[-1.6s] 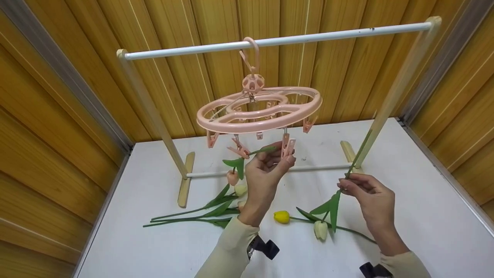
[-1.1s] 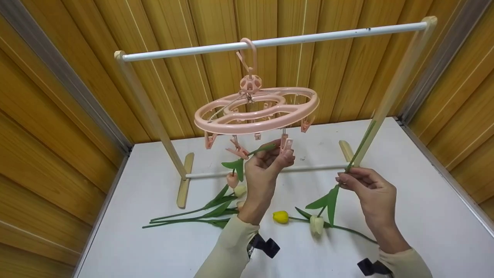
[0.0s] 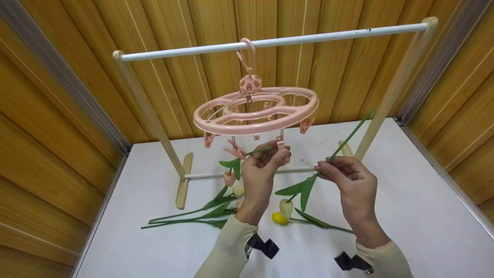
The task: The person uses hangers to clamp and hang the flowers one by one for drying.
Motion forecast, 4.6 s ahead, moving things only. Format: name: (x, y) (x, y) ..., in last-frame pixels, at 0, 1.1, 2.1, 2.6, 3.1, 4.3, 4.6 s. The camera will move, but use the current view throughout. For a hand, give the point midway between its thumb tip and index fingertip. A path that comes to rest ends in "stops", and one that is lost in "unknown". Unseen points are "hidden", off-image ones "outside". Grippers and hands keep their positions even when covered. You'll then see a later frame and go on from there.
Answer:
white tulip: (317, 174) (296, 167) (291, 160) (291, 158) hidden (291, 156) (287, 157)
right hand: (329, 167) (308, 161) (301, 158) (300, 157) unknown

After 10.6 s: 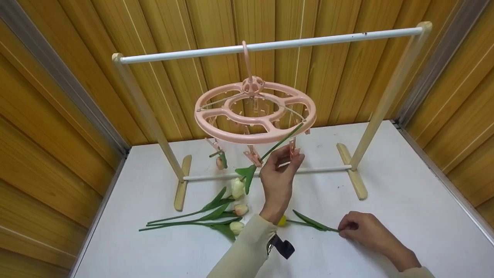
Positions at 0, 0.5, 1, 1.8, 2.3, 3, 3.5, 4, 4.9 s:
yellow tulip: (321, 227) (323, 222) (326, 216) (338, 195) (335, 190) (321, 187) (311, 183) (307, 179) (306, 173)
left hand: (301, 153) (299, 154) (293, 157) (287, 156) (286, 156) (288, 156) stops
right hand: (344, 236) (346, 229) (346, 218) (351, 185) (346, 182) (333, 178) (324, 177) (319, 175) (320, 168)

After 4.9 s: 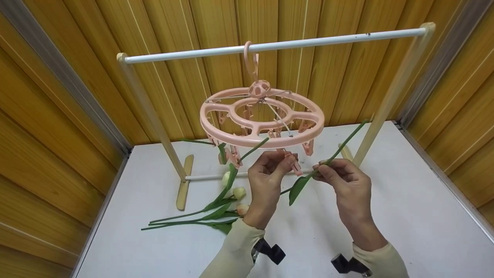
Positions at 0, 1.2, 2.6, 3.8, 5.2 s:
yellow tulip: (310, 175) (302, 174) (299, 170) (290, 170) (281, 165)
left hand: (295, 159) (297, 159) (294, 160) (281, 161) (272, 164)
right hand: (323, 170) (316, 170) (311, 171) (307, 173) (310, 171)

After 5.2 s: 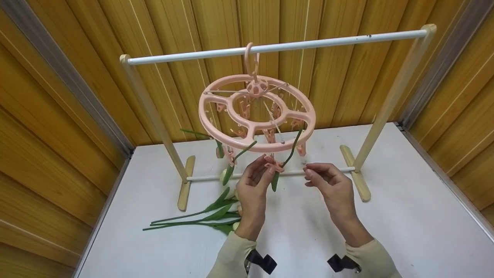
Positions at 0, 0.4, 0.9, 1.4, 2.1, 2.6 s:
left hand: (273, 165) (269, 167) (261, 173) (245, 182) (211, 189) (197, 197)
right hand: (311, 172) (316, 167) (321, 155) (317, 146) (306, 145) (305, 146)

